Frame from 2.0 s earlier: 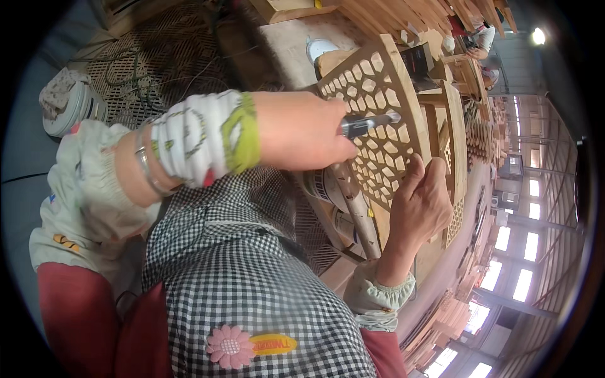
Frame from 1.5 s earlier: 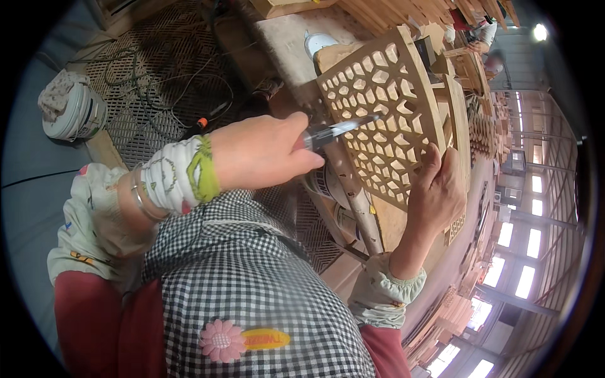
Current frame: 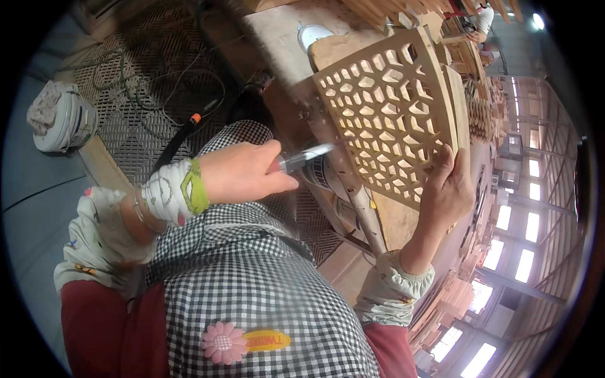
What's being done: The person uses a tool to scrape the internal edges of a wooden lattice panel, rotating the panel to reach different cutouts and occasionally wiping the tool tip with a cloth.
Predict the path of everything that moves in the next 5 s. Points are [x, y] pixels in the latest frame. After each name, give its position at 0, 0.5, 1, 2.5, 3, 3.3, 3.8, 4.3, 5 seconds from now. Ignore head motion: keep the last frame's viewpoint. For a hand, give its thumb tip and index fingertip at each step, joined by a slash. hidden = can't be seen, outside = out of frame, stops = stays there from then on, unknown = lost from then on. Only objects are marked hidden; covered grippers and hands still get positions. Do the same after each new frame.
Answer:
red-handled pneumatic sanding tool: [291, 163] [332, 130] [346, 118] [306, 112] [316, 109] [317, 109] [300, 126] [301, 124] [260, 178]
left hand: [290, 180]/[266, 163] [327, 149]/[307, 132] [341, 136]/[318, 121] [308, 125]/[289, 115] [319, 123]/[298, 112] [319, 120]/[305, 122] [315, 113]/[300, 132] [315, 119]/[300, 137] [257, 207]/[254, 176]

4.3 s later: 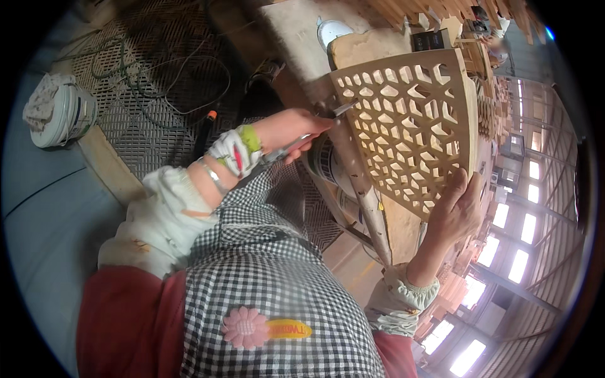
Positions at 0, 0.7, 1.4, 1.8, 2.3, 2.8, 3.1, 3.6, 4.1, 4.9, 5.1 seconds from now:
wooden lattice panel: [404, 131] [402, 127] [403, 129] [405, 127] [404, 124] [405, 125] [405, 126] [419, 135] [430, 140] stops
red-handled pneumatic sanding tool: [317, 128] [271, 179] [329, 113] [336, 109] [307, 125] [318, 116] [324, 113] [302, 156] [433, 192] [469, 192] [441, 203]
left hand: [331, 123]/[314, 140] [268, 208]/[264, 176] [319, 133]/[312, 108] [326, 124]/[318, 108] [301, 147]/[291, 120] [313, 136]/[300, 118] [325, 135]/[313, 111] [280, 214]/[303, 148] [413, 210]/[412, 164] [471, 208]/[441, 208] [425, 197]/[405, 213]
right hand: [464, 169]/[457, 172] [461, 162]/[454, 179] [458, 157]/[455, 181] [458, 157]/[455, 182] [461, 155]/[455, 177] [460, 160]/[454, 182] [461, 159]/[457, 181] [475, 174]/[482, 162] [483, 184]/[476, 177] [515, 212]/[515, 172] [498, 186]/[500, 163]

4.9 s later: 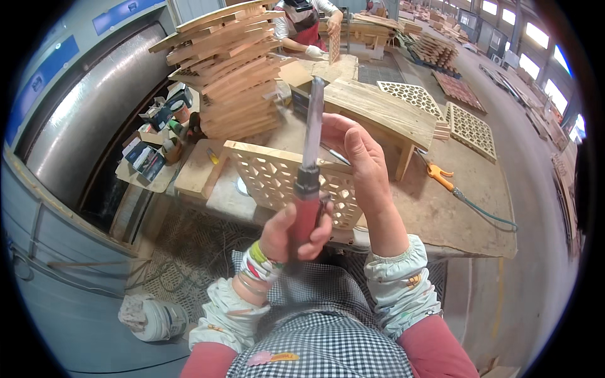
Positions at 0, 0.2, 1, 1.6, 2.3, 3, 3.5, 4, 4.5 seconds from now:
wooden lattice panel: [288, 184] [288, 184] [288, 184] [310, 174] [334, 204] stops
red-handled pneumatic sanding tool: [307, 184] [312, 210] [309, 215] [142, 188] [270, 264] [324, 297] [317, 264] [315, 275] [303, 279]
left hand: [287, 201]/[333, 206] [294, 221]/[335, 232] [286, 222]/[328, 238] [152, 201]/[154, 171] [253, 270]/[292, 282] [307, 294]/[335, 312] [319, 282]/[306, 267] [308, 292]/[299, 280] [299, 300]/[281, 276]
right hand: [350, 129]/[323, 116] [323, 146]/[311, 134] [329, 172]/[321, 150] [322, 139]/[337, 145] [327, 198]/[320, 189] [341, 272]/[345, 275] [342, 240]/[343, 250] [344, 259]/[336, 251] [333, 254]/[332, 254]

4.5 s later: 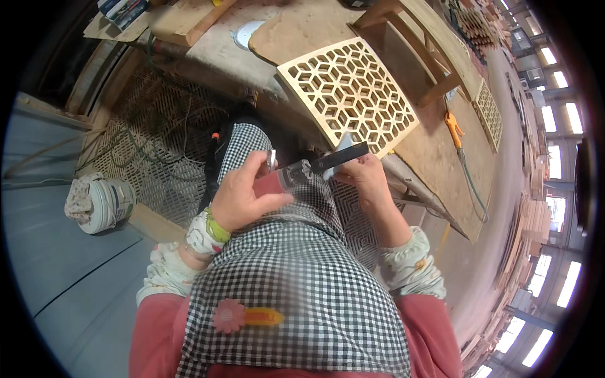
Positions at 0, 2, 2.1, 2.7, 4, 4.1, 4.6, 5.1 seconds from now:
red-handled pneumatic sanding tool: [296, 174] [317, 161] [320, 161] [321, 177] [331, 156] [333, 146] [328, 125] [326, 108]
left hand: [289, 202]/[272, 163] [302, 184]/[294, 151] [304, 184]/[297, 152] [310, 193]/[285, 139] [315, 178]/[317, 140] [316, 152]/[312, 124] [335, 107]/[332, 106] [319, 125]/[320, 120]
right hand: [339, 153]/[335, 153] [356, 141]/[353, 125] [359, 141]/[356, 125] [367, 163]/[363, 146] [372, 121]/[373, 112] [372, 112]/[373, 106] [358, 97]/[361, 95] [354, 75]/[354, 73]

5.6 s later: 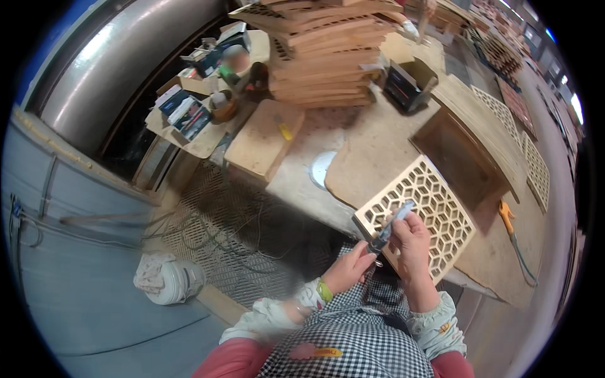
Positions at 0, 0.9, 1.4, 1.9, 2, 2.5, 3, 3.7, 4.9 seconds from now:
red-handled pneumatic sanding tool: [377, 244] [390, 212] [387, 214] [383, 208] [382, 207] [380, 207] [379, 207] [390, 212] [381, 221]
small white glue bottle: [219, 98] [214, 100] [209, 92] [366, 155] [375, 168] [382, 178] [386, 175] [313, 103] [242, 102]
left hand: [373, 257]/[374, 248] [216, 104]/[210, 96] [219, 91]/[211, 88] [359, 160]/[362, 156] [374, 175]/[374, 174] [383, 182]/[374, 187] [385, 180]/[375, 187] [310, 113]/[309, 106] [376, 249]/[364, 214]
right hand: [396, 220]/[392, 215] [401, 185]/[398, 183] [399, 186]/[395, 184] [393, 180]/[390, 178] [392, 180]/[390, 178] [391, 180]/[389, 179] [390, 180]/[388, 179] [401, 185]/[399, 181] [402, 195]/[401, 185]

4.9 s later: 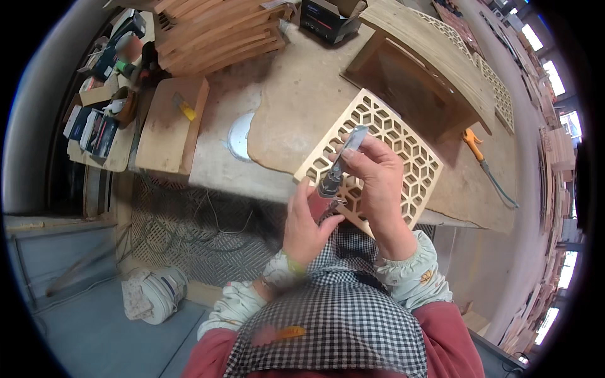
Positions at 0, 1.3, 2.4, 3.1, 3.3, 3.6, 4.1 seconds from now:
wooden lattice panel: [371, 163] [371, 163] [359, 168] [363, 165] [378, 159] [388, 180] [374, 191]
red-handled pneumatic sanding tool: [329, 185] [410, 279] [302, 242] [320, 259] [323, 257] [318, 260] [308, 269]
left hand: [333, 215]/[307, 180] [396, 313]/[394, 261] [317, 268]/[306, 249] [335, 282]/[317, 263] [337, 283]/[315, 259] [332, 288]/[309, 259] [320, 295]/[298, 266]
right hand: [347, 151]/[344, 137] [466, 239]/[449, 236] [416, 148]/[421, 130] [417, 157]/[425, 144] [434, 153]/[436, 135] [467, 177]/[470, 151] [469, 198]/[474, 181]

